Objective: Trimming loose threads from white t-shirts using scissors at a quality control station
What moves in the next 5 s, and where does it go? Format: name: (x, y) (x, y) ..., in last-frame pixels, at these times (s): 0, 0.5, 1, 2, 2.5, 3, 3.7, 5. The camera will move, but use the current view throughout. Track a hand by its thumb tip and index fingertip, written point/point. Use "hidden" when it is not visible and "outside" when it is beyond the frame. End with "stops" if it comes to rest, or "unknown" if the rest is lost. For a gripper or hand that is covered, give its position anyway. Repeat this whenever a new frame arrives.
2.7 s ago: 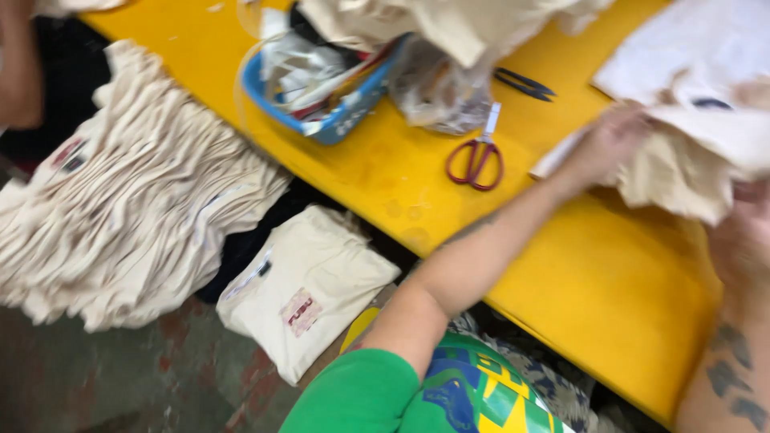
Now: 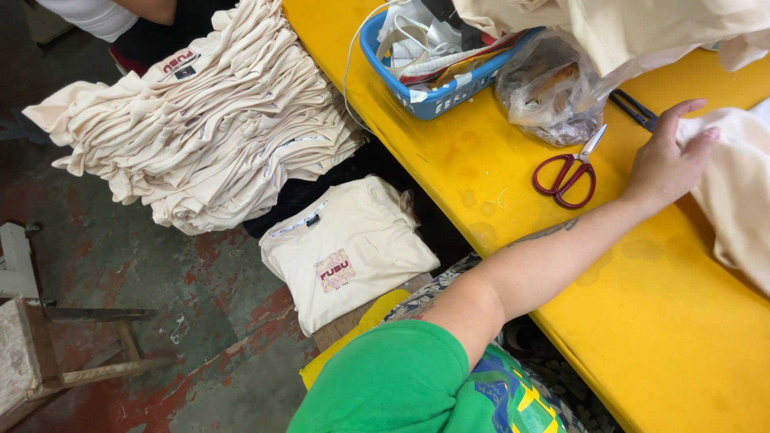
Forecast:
cream white t-shirt: (740, 186) (730, 207) outside outside outside outside outside outside
red-handled scissors: (573, 168) (573, 168) (573, 168) (573, 168) (573, 168) (573, 168) (557, 154) (565, 139)
left hand: (711, 133)/(701, 106) (740, 151)/(732, 146) (751, 143)/(744, 114) (708, 343)/(754, 339) (745, 250)/outside (762, 121)/outside (579, 214)/(585, 195) (558, 110)/(580, 115)

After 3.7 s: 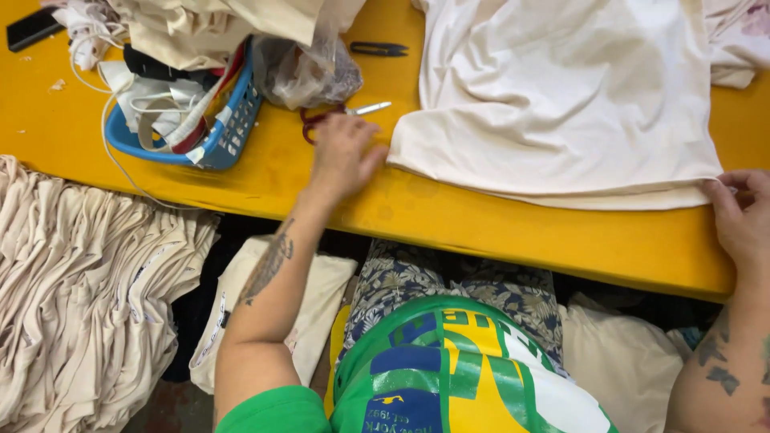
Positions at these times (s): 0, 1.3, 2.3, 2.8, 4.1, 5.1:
cream white t-shirt: (563, 96) (543, 31) (549, 35) (543, 38) (546, 55) (538, 49)
red-handled scissors: (338, 117) (340, 99) stops
left hand: (385, 147)/(377, 131) (317, 85)/(336, 77) (311, 80)/(331, 68) (319, 82)/(339, 75) (333, 72)/(345, 72) (544, 150)/(537, 127)
right hand: (705, 178)/(719, 180) (719, 69)/(715, 58) (717, 53)/(739, 55) (620, 63)/(641, 52) (673, 85)/(640, 74) (572, 131)/(570, 124)

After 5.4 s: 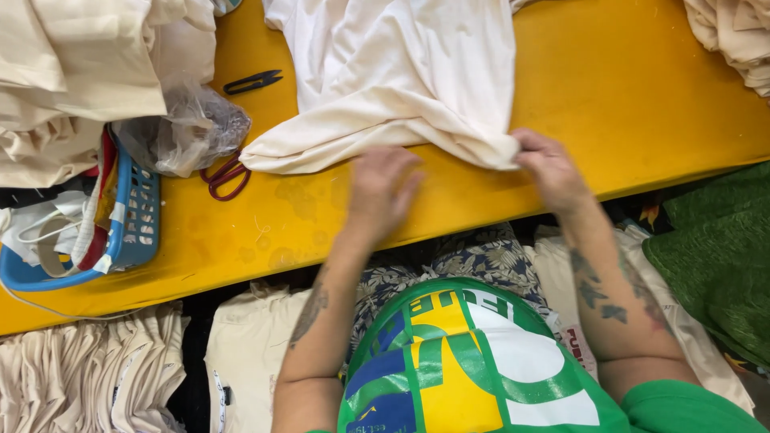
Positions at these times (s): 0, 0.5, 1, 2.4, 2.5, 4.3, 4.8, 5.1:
cream white t-shirt: (399, 72) (423, 93) (420, 98) (421, 93) (419, 92) (416, 82) (405, 56) (388, 46)
left hand: (418, 174)/(420, 160) (291, 184)/(294, 181) stops
right hand: (512, 158)/(500, 154) (582, 159)/(602, 156) (652, 133)/(664, 123) (596, 157)/(603, 160) (593, 166)/(598, 168) (504, 147)/(502, 131) (403, 142)/(405, 152) outside

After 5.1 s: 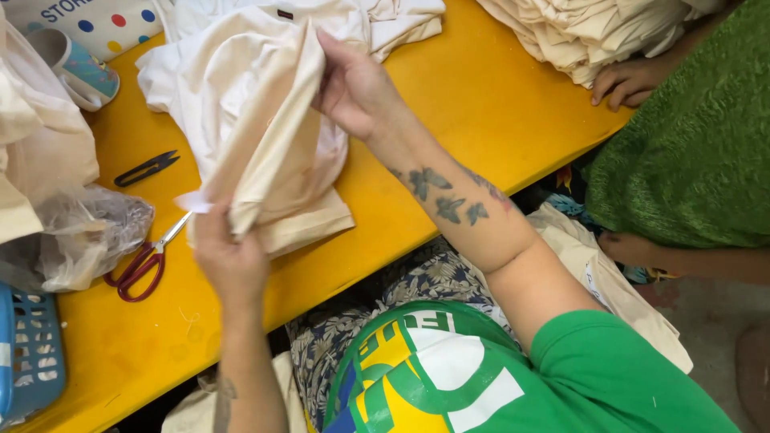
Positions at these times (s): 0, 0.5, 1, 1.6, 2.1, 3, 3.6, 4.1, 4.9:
cream white t-shirt: (259, 120) (260, 140) (257, 154) (258, 152) (262, 150) stops
red-handled scissors: (149, 257) (149, 257) (149, 257) (152, 268) (152, 272) (212, 222) (217, 219) (219, 220) (217, 211)
left hand: (251, 221)/(240, 199) (217, 231)/(209, 227) (172, 252)/(180, 253) (150, 293)/(130, 278) (177, 293)/(158, 294) (216, 257)/(196, 216) (216, 254)/(201, 214) (220, 255)/(206, 217) (220, 243)/(203, 209)
right hand: (308, 43)/(297, 41) (302, 89)/(286, 93) (255, 155)/(255, 137) (257, 154)/(254, 149) (255, 166)/(253, 151) (249, 180)/(243, 167) (250, 180)/(242, 166) (248, 181)/(242, 167) (255, 150)/(253, 132)

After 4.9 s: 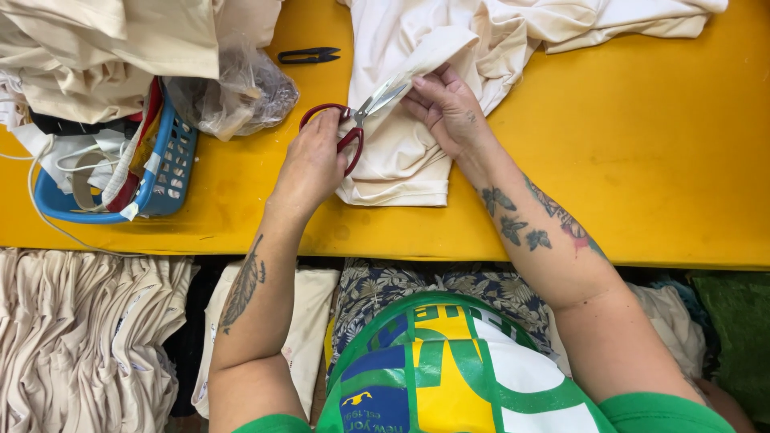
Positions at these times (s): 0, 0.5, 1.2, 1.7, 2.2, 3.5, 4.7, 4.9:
cream white t-shirt: (421, 78) (420, 78) (420, 77) (419, 77) (425, 56) (414, 69) (440, 21) (438, 22)
red-handled scissors: (350, 124) (357, 118) (357, 114) (350, 127) (356, 119) (394, 59) (414, 84) (416, 83)
left hand: (337, 155)/(338, 116) (343, 150)/(348, 116) (346, 143)/(349, 112) (335, 160)/(337, 118) (342, 151)/(341, 107) (396, 87)/(380, 53) (406, 104)/(407, 70) (405, 103)/(407, 69)
right hand: (414, 81)/(420, 61) (406, 89)/(405, 79) (406, 82)/(405, 71) (402, 91)/(403, 74) (402, 93)/(404, 74) (425, 71)/(424, 55) stops

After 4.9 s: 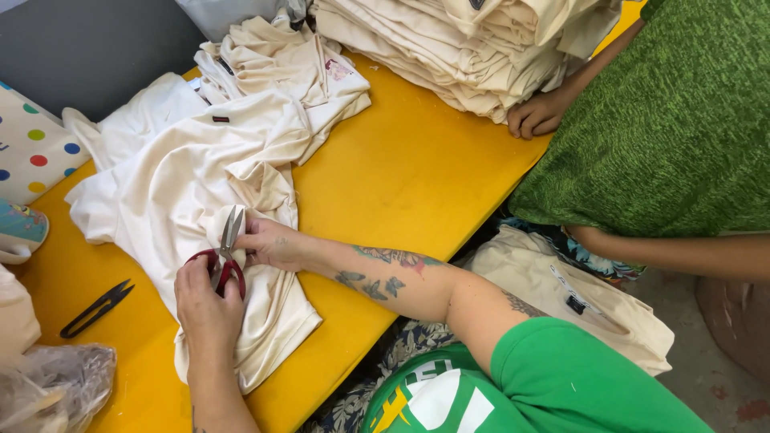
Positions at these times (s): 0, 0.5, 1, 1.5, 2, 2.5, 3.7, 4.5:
cream white t-shirt: (205, 210) (208, 208) (202, 211) (203, 225) (205, 238) (206, 242) (206, 246) (207, 234)
red-handled scissors: (224, 259) (224, 259) (225, 260) (182, 269) (177, 285) (204, 294) (175, 299) (202, 295)
left hand: (228, 277)/(207, 255) (229, 278)/(209, 256) (232, 279)/(211, 256) (198, 276)/(169, 264) (194, 298)/(165, 286) (216, 316)/(193, 295) (195, 312)/(160, 301) (213, 321)/(184, 294)

